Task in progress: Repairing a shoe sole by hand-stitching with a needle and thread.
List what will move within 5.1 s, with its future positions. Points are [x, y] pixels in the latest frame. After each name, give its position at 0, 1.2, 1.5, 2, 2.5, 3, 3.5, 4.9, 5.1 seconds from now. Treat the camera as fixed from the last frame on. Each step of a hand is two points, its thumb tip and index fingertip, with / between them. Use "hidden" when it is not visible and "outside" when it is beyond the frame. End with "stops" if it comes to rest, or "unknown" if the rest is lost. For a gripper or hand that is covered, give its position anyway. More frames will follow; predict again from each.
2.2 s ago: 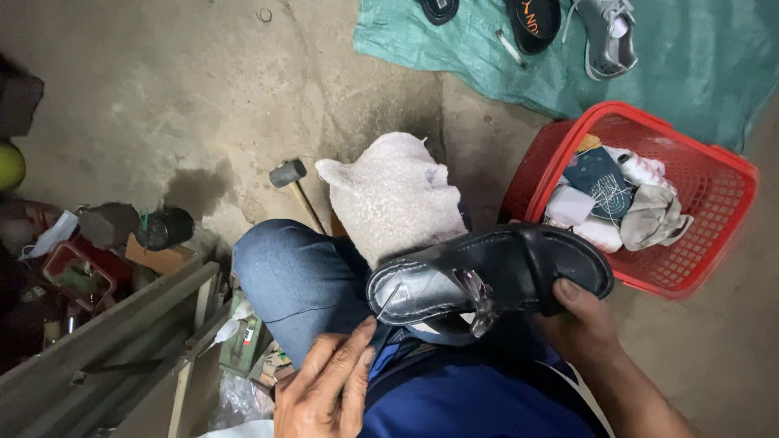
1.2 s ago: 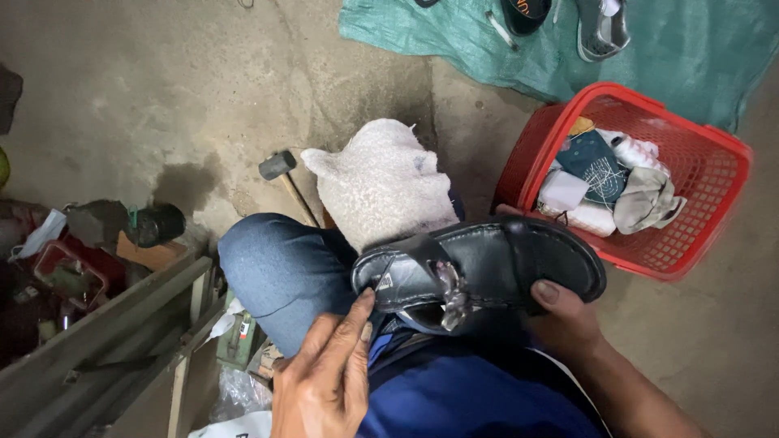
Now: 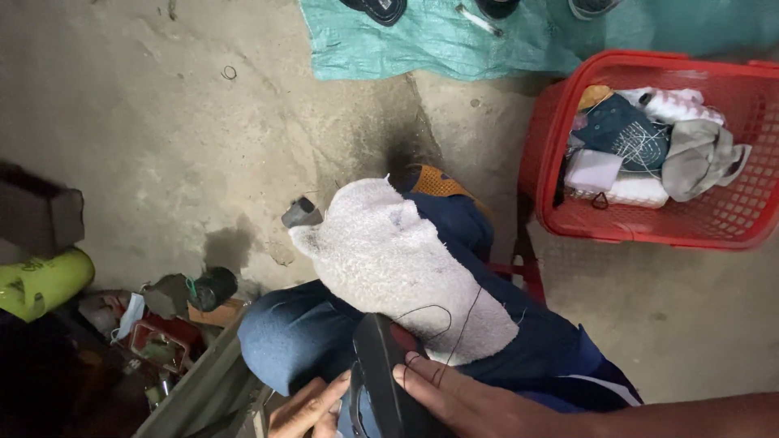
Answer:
black leather sandal with buckle: [387, 389] [388, 384] [388, 385] [388, 398] outside [380, 433] [384, 409] [352, 371] [347, 373]
stitching awl: hidden hidden hidden [340, 390] outside [319, 421] hidden hidden hidden
black thread: [448, 319] [447, 317] [446, 317] [429, 325] [401, 327] [370, 330] [356, 355] hidden hidden
left hand: [333, 402]/[349, 374] [353, 382]/[356, 366] [354, 380]/[357, 367] [343, 384]/[351, 381] [313, 437]/[322, 426] [318, 428]/[324, 413] [325, 396]/[326, 395] [328, 387]/[322, 382] [326, 387]/[321, 385]
right hand: [437, 431]/[401, 377] [422, 423]/[393, 387] [429, 415]/[396, 385] outside/[382, 409] [490, 272]/[493, 255] [362, 425]/[352, 402] [375, 366]/[364, 354] [433, 266]/[427, 256] [405, 283]/[389, 267]

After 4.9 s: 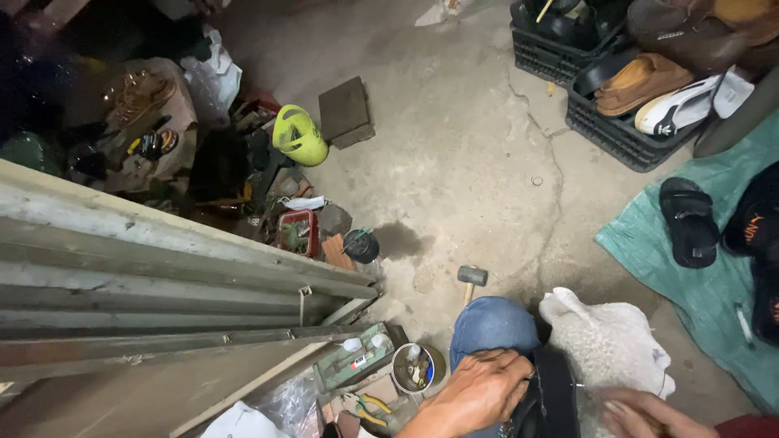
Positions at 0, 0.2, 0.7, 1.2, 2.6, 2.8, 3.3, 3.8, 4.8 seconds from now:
black leather sandal with buckle: [554, 399] [552, 396] [554, 378] [549, 377] [561, 423] [553, 426] [563, 433] [563, 433] [571, 426]
stitching awl: hidden hidden hidden hidden [502, 380] [452, 379] [476, 371] [474, 380] [469, 401]
black thread: hidden hidden hidden hidden hidden [496, 390] [502, 396] [509, 406] [494, 392]
left hand: [527, 387]/[523, 380] [528, 386]/[522, 380] [531, 388]/[525, 382] [528, 388]/[511, 381] [520, 399]/[489, 380] [484, 398]/[443, 390] [501, 386]/[468, 382] [518, 389]/[526, 378] [472, 406]/[464, 415]
right hand: [613, 417]/[610, 405] [588, 400]/[585, 378] [651, 396]/[634, 350] [679, 402]/[651, 364] [603, 429]/[567, 384] [604, 424]/[557, 376] outside outside outside

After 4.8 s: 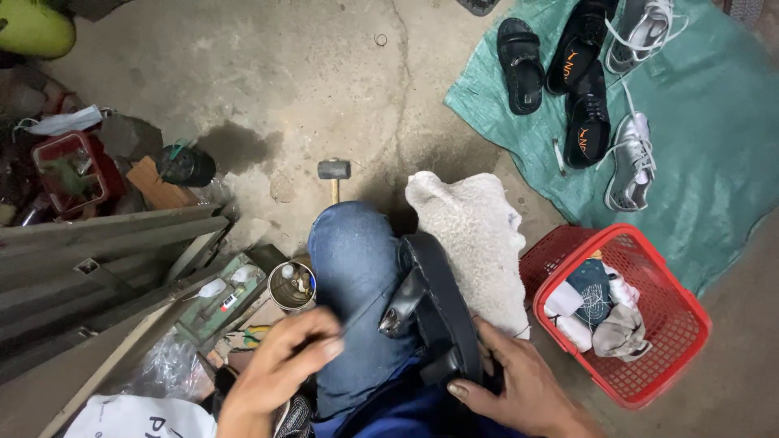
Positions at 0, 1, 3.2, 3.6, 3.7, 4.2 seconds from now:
black leather sandal with buckle: [438, 310] [436, 314] hidden [449, 335] stops
stitching awl: [337, 335] hidden hidden [447, 217] [492, 201] [503, 251]
small white wax stick: [559, 153] [559, 153] [533, 178] [498, 169] [497, 189] [472, 236]
black thread: [365, 304] [465, 263] [479, 277] stops
left hand: [340, 340]/[335, 350] [296, 302]/[286, 291] unknown
right hand: [453, 387]/[461, 312] [461, 418]/[484, 307] [530, 188]/[540, 187] [527, 184]/[511, 181] [529, 205]/[504, 198] [503, 262]/[481, 245]

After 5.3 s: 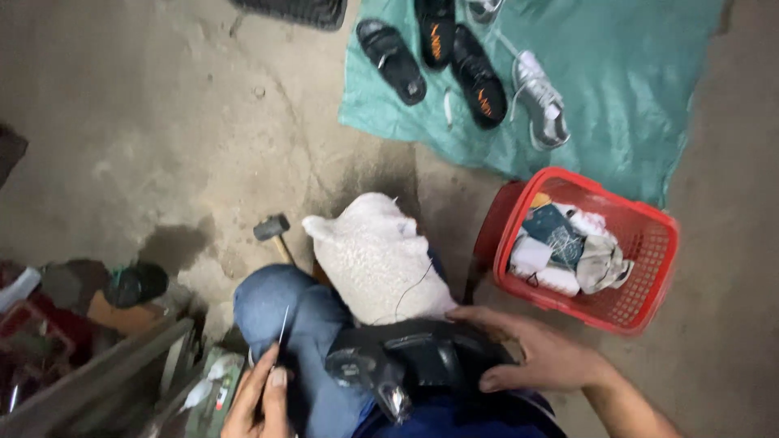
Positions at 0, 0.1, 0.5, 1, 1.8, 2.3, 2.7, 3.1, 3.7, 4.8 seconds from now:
black leather sandal with buckle: [420, 358] [416, 358] [431, 303] [434, 308] [437, 312] [438, 312] [444, 321] [363, 373] [341, 366] [344, 365]
stitching awl: [279, 343] [286, 340] [326, 360] [362, 333] [368, 325] [371, 321] [359, 332] [315, 353] hidden hidden
left hand: [278, 374]/[278, 348] [287, 371]/[281, 345] [319, 396]/[319, 366] [354, 368]/[356, 339] [359, 361]/[365, 333] [366, 354]/[368, 328] [350, 366]/[356, 336] [300, 385]/[318, 359] [295, 364]/[307, 347] [322, 341]/[323, 338]
right hand: [481, 369]/[451, 315] [468, 366]/[450, 333] [494, 296]/[478, 286] [498, 299]/[484, 295] [503, 308]/[476, 284] [506, 302]/[481, 284] [490, 351]/[467, 275] outside/[407, 367] [387, 390]/[388, 357] [382, 394]/[390, 358]

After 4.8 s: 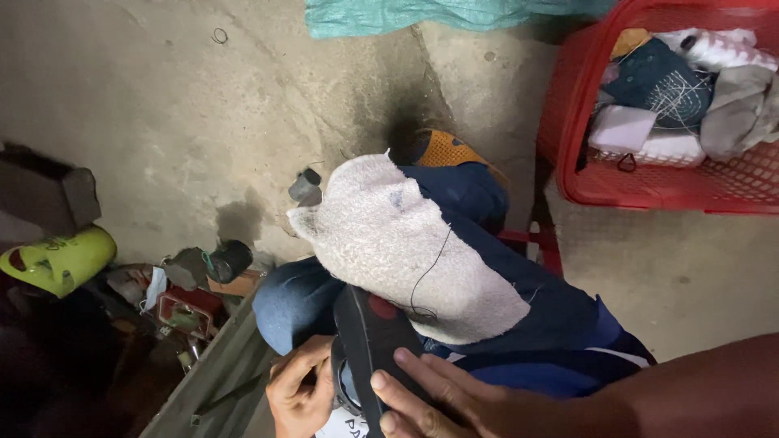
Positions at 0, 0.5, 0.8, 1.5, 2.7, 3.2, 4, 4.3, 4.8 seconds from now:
black leather sandal with buckle: [375, 363] [374, 366] [361, 400] outside [383, 402] [385, 379] [399, 353] [390, 358] [390, 358]
stitching awl: hidden [326, 363] [327, 368] hidden [343, 368] [345, 352] [339, 361] [338, 364] [319, 366]
black thread: [424, 275] [424, 275] [424, 275] [424, 275] [397, 357] [383, 311] [378, 326] [320, 377] [290, 378]
left hand: [337, 356]/[340, 348] [336, 353]/[342, 349] [337, 357]/[344, 354] [344, 379]/[351, 361] [343, 377]/[343, 367] [351, 364]/[348, 357] [360, 357]/[359, 343] [352, 368]/[337, 367] [323, 370]/[339, 380]
right hand: [391, 437]/[384, 413] [394, 435]/[383, 420] outside/[381, 426] outside [412, 425]/[412, 409] [408, 345]/[381, 322] [411, 337]/[392, 330] [398, 323]/[365, 320] [464, 359]/[445, 367]

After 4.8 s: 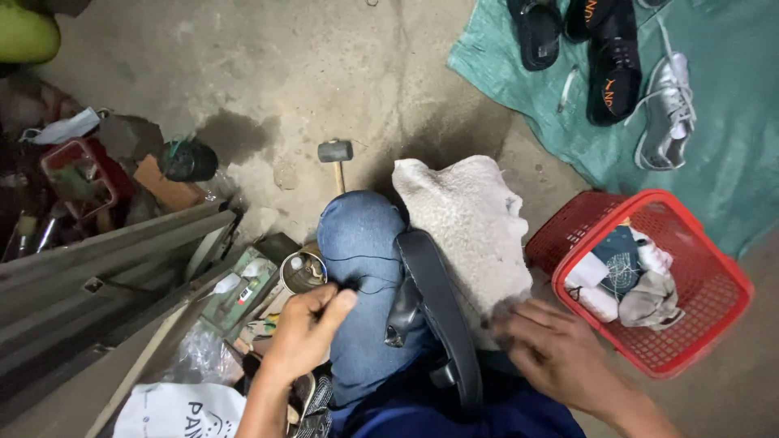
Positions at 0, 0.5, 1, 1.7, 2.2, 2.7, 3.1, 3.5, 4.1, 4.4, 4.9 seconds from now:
black leather sandal with buckle: [436, 314] [439, 312] [447, 313] [452, 313] [441, 314] [441, 314] [504, 319] [509, 312] [513, 315] [514, 317] [501, 344]
stitching awl: [337, 296] [357, 327] [381, 323] [332, 338] [241, 377] [275, 297] [325, 314] [452, 326] [475, 309] [473, 308] [408, 314]
black thread: [363, 277] [357, 266] [322, 290] [369, 358] [463, 303] [482, 313] stops
left hand: [350, 298]/[340, 321] [377, 318]/[365, 322] [385, 301]/[365, 330] [353, 343]/[359, 347] [252, 376]/[271, 388] [304, 303]/[284, 281] [341, 343]/[324, 301] [436, 362]/[449, 331] [453, 347]/[470, 313] [450, 345]/[469, 310] [380, 346]/[411, 313]
right hand: [512, 340]/[493, 340] [445, 395]/[471, 292] [473, 365]/[478, 300] [471, 357]/[472, 314] [564, 304]/[577, 303] [523, 404]/[534, 303] [577, 331]/[552, 291] [587, 322]/[559, 287] [591, 325]/[561, 290] [591, 326]/[561, 293] [509, 426]/[513, 314]

